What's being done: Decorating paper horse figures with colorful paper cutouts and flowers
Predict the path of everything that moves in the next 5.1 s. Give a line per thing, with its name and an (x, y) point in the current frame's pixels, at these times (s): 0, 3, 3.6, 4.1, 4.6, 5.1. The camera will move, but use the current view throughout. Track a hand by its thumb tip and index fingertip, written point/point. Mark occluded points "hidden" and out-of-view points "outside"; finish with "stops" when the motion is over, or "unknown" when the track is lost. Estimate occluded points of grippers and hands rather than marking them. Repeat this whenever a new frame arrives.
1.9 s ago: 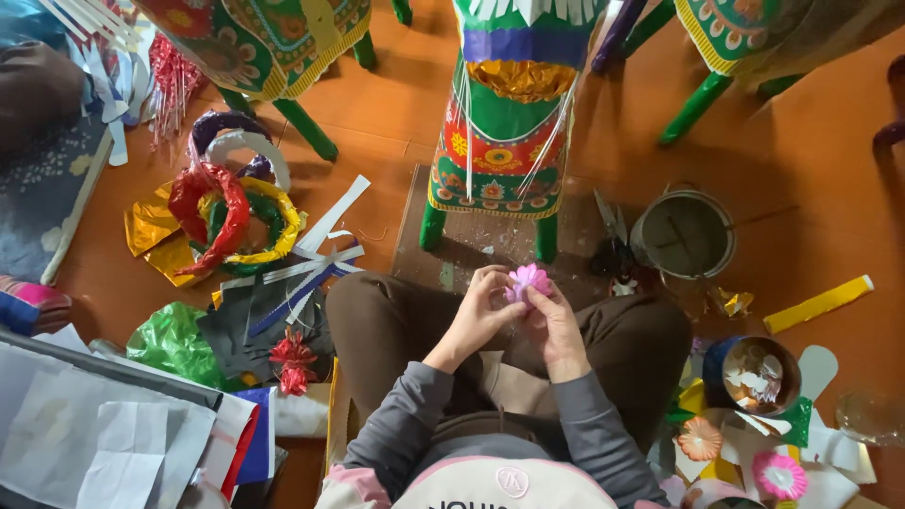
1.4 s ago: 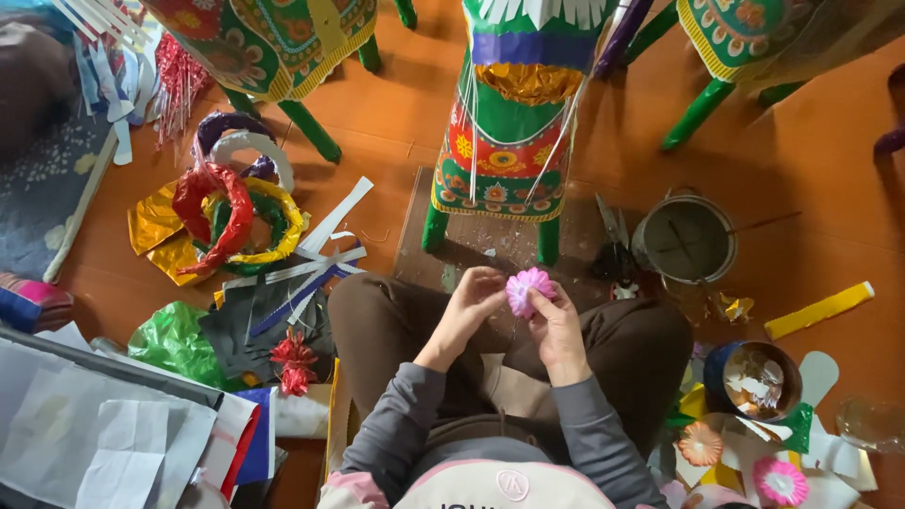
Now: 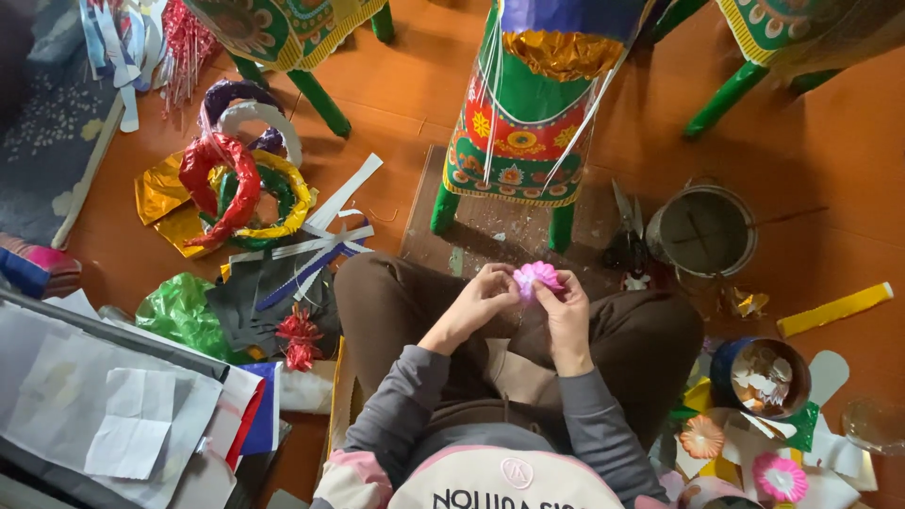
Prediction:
pink paper flower: (537, 280) (518, 279) (550, 267) (577, 255) (577, 251) (587, 264)
thin glue stick: hidden (677, 277) (684, 299) (604, 305) (618, 320) (689, 298)
left hand: (521, 297)/(516, 295) (512, 271)/(521, 267) (536, 260)/(545, 256) (557, 249)/(568, 251) (558, 244)/(571, 248) (572, 247)/(582, 248)
right hand: (532, 280)/(546, 279) (674, 274)/(674, 277) (680, 328)/(670, 316) (628, 362)/(621, 341) (639, 364)/(641, 345) (704, 316)/(702, 311)

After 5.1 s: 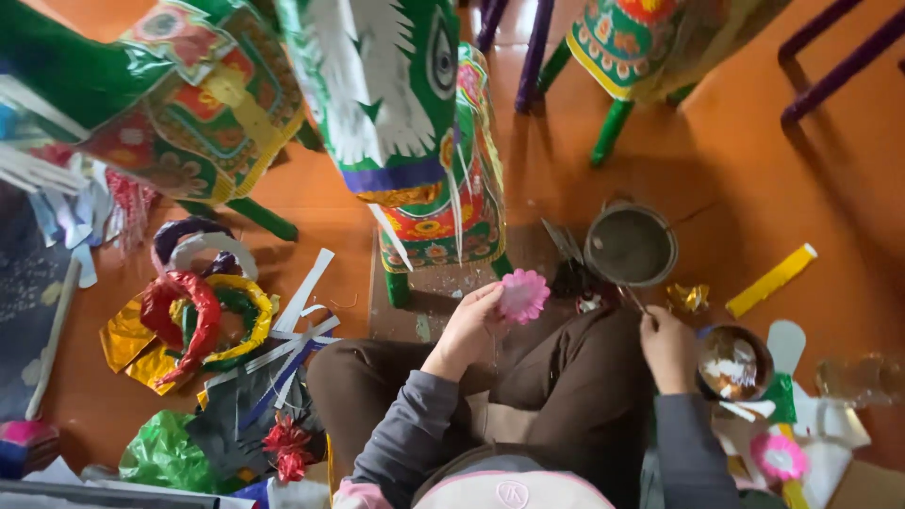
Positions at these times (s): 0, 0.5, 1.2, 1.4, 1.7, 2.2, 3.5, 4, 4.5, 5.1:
pink paper flower: (523, 296) (504, 307) outside outside outside outside outside outside outside outside
left hand: (505, 284)/(515, 282) (470, 301)/(497, 282) (319, 43)/(299, 43) outside outside outside outside outside outside (323, 11)/outside
right hand: (647, 313)/(647, 309) (521, 312)/(503, 311) outside outside outside outside outside unknown

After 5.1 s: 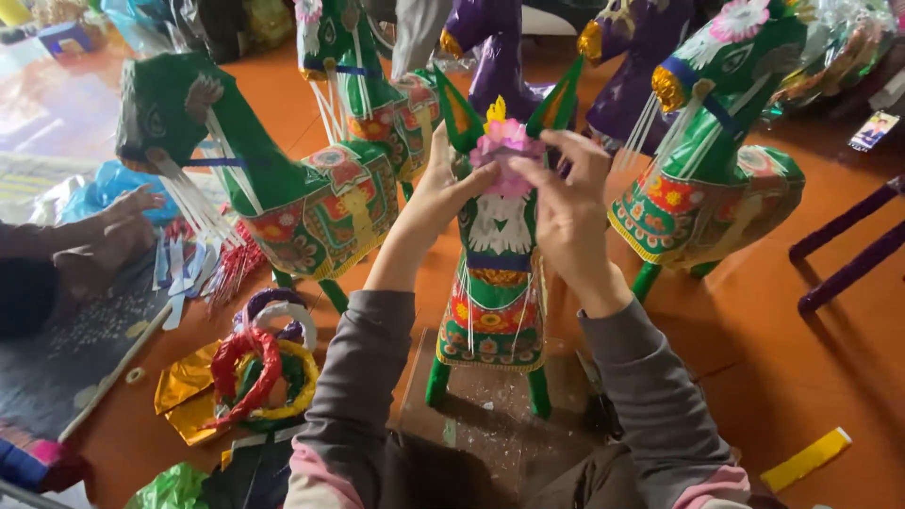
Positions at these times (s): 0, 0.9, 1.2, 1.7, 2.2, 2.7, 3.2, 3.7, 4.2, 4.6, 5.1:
pink paper flower: (506, 156) (507, 149) (506, 154) (506, 154) (506, 154) (506, 154) (495, 153) (495, 149) (486, 161) stops
green paper horse with ears: (495, 283) (495, 283) (495, 283) (495, 283) (495, 283) (495, 283) (495, 283) (495, 283) (478, 272) (481, 285) (460, 203)
left hand: (478, 171)/(443, 122) (484, 175)/(453, 112) (334, 131)/(289, 77) (224, 44)/outside (239, 69)/outside (389, 189)/(385, 159) (480, 144)/(425, 97) (466, 146)/(434, 116) (437, 376)/(430, 347) (443, 374)/(433, 361) (425, 320)/(423, 302)
right hand: (544, 176)/(513, 164) (535, 199)/(508, 191) (595, 236)/(581, 219) (597, 318)/(584, 300) (580, 332)/(569, 317) (586, 290)/(572, 274) (510, 146)/(574, 88) (517, 157)/(578, 99) (519, 386)/(529, 352) (513, 386)/(521, 360) (489, 355)/(511, 337)

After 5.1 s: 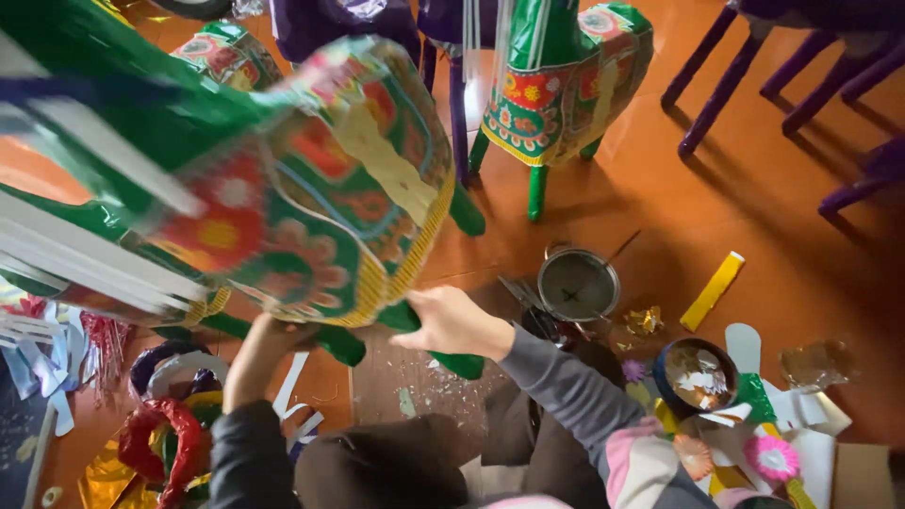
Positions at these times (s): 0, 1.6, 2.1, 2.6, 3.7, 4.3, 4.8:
green paper horse with ears: (290, 191) (760, 93) (723, 109) (739, 102) hidden hidden hidden
green paper horse without ears: (99, 276) (99, 276) (99, 276) (99, 276) (62, 239) (121, 244) (295, 208)
left hand: (323, 325)/(315, 304) (614, 435)/(619, 419) unknown
right hand: (390, 346)/(409, 315) (672, 211)/(692, 212) (652, 219)/(665, 221) (654, 269)/(680, 248) (217, 324)/(223, 301) (249, 321)/(255, 305) (357, 305)/(371, 287)

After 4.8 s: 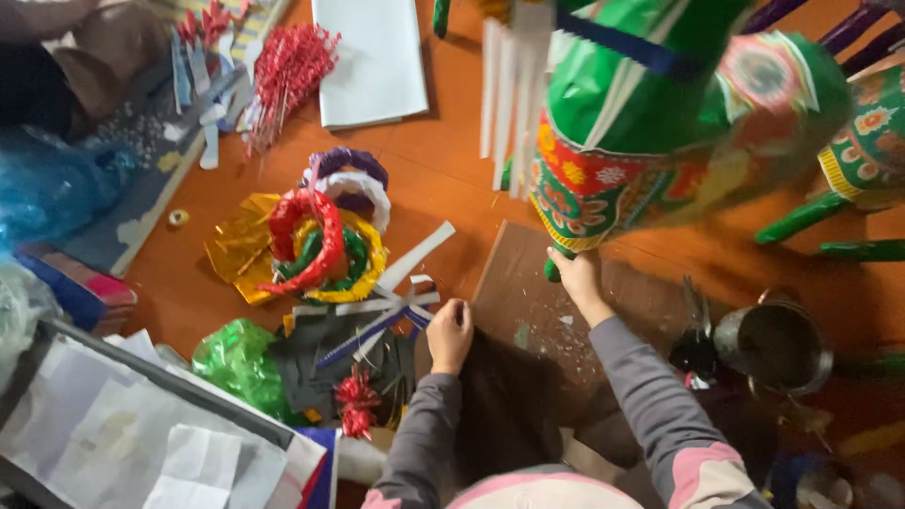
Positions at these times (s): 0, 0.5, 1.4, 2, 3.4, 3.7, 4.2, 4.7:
green paper horse without ears: (658, 134) (645, 179) (725, 194) stops
yellow fringed paper strip: hidden hidden hidden (545, 363) (608, 337) (618, 352) (636, 347) (578, 335)
stack of tan-backed yellow strips: hidden (390, 480) hidden hidden outside (399, 471) stops
left hand: (466, 305)/(466, 305) (452, 309)/(448, 301) (393, 438)/(391, 438) (538, 408)/(541, 373) (358, 493)/(368, 500) (383, 459)/(380, 448) (597, 380)/(594, 357) (568, 373)/(566, 368)
right hand: (548, 244)/(570, 232) (558, 273)/(569, 276) (688, 389)/(685, 383) (535, 379)/(530, 360) (652, 329)/(624, 329) (635, 343)/(624, 346) (640, 343)/(625, 352) (637, 369)/(637, 356)

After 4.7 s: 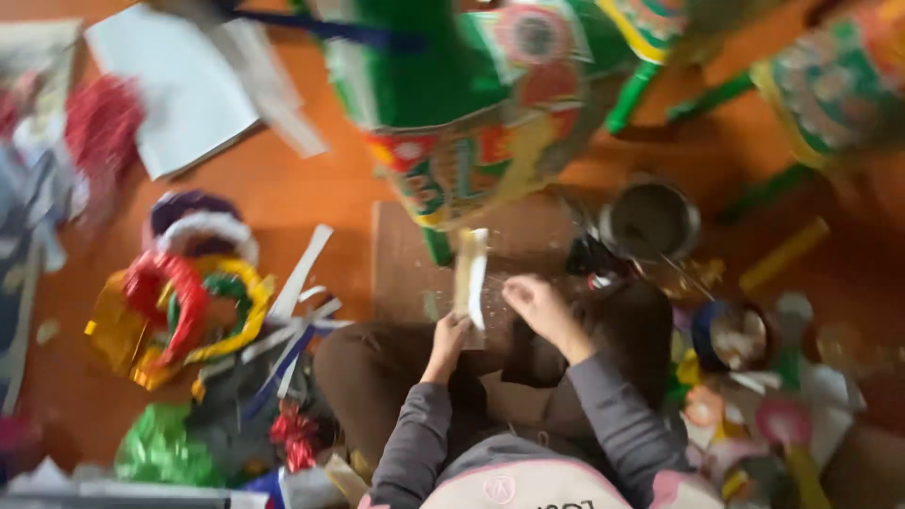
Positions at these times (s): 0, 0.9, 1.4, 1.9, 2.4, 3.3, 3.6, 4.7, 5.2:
thin glue stick: hidden (592, 249) (496, 297) (495, 253) (503, 308) (513, 361) (513, 330) (481, 297) (472, 273)
right hand: (505, 293)/(504, 281) (576, 253)/(574, 255) (522, 326)/(510, 310) (513, 283)/(507, 263) (527, 336)/(511, 318) (536, 387)/(519, 371) (553, 372)/(540, 347) (510, 325)/(500, 314) (487, 278)/(499, 278)

